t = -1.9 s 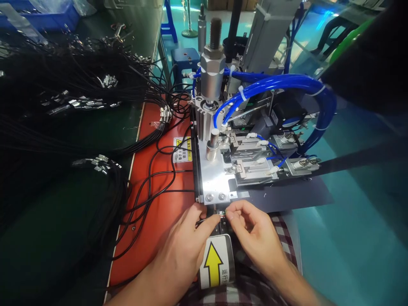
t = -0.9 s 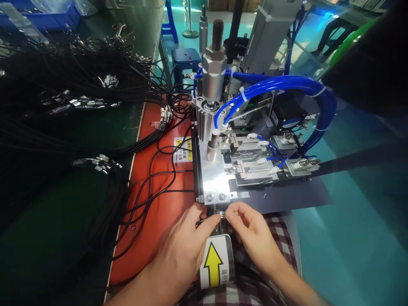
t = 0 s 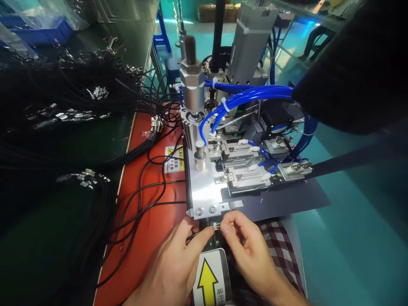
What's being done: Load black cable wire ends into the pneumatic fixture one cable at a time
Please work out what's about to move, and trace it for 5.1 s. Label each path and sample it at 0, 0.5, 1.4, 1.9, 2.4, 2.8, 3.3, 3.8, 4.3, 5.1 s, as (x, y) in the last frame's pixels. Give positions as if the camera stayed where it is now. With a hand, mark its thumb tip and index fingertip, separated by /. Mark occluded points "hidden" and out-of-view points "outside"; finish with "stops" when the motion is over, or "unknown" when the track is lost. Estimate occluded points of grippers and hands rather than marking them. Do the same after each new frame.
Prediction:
right hand: (224, 225)/(222, 235) (223, 222)/(222, 233) (223, 216)/(223, 228) (221, 221)/(223, 230) (219, 218)/(222, 228) (221, 217)/(219, 225) (221, 222)/(221, 229) (222, 223)/(222, 233) (223, 225)/(223, 234) (223, 222)/(224, 236)

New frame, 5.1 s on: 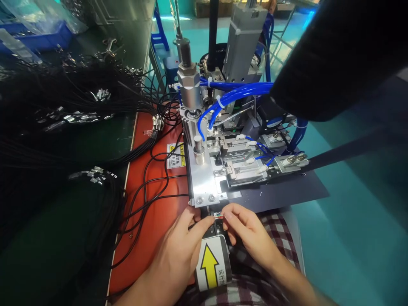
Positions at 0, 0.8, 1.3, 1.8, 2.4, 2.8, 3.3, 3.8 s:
black cable with colored wire ends: (216, 216) (219, 230) (228, 275) (229, 279) (228, 274) (229, 269) (230, 272) (232, 286)
left hand: (199, 229)/(216, 218) (206, 248)/(219, 236) (226, 279)/(232, 274) (238, 284)/(230, 282) (233, 278)/(235, 270) (231, 275)/(226, 256) (234, 276)/(228, 253) (238, 290)/(237, 283)
right hand: (222, 211)/(224, 224) (229, 227)/(232, 238) (236, 264)/(243, 284) (238, 275)/(237, 280) (239, 267)/(235, 264) (244, 268)/(235, 259) (243, 277)/(239, 286) (227, 292)/outside

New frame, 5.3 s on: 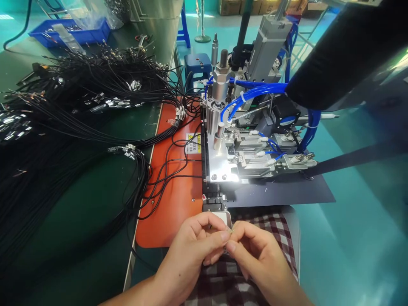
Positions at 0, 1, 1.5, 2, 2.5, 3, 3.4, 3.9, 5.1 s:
black cable with colored wire ends: (229, 233) (228, 229) (228, 229) (228, 229) (230, 232) (229, 233) (229, 232) (229, 231) (224, 195)
left hand: (234, 231)/(225, 237) (231, 228)/(223, 231) (232, 230)/(221, 233) (229, 226)/(221, 232) (234, 233)/(225, 239) (235, 235)/(224, 240) (235, 231)/(222, 237) (229, 230)/(226, 239) (216, 203)/(223, 198)
right hand: (222, 239)/(231, 256) (227, 225)/(231, 234) (227, 225)/(231, 234) (230, 225)/(229, 233) (232, 228)/(234, 241) (231, 226)/(234, 238) (233, 223)/(231, 229) (232, 225)/(236, 241) (227, 190)/(231, 203)

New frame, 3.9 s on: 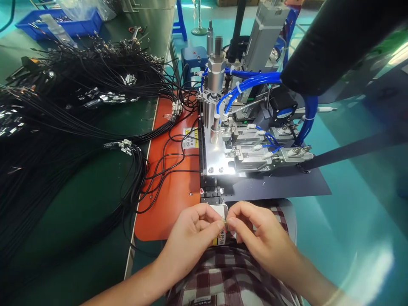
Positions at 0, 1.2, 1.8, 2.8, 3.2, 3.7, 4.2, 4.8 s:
black cable with colored wire ends: (225, 223) (221, 189) (221, 189) (228, 213) stops
left hand: (225, 222)/(223, 230) (213, 197)/(220, 192) (213, 196)/(220, 191) (231, 216)/(226, 220) stops
right hand: (228, 217)/(232, 232) (224, 184)/(228, 196) (223, 185)/(228, 196) (232, 205)/(234, 217) (227, 209)/(230, 214) (234, 214)/(234, 219) (238, 214)/(231, 217) (237, 210)/(236, 211)

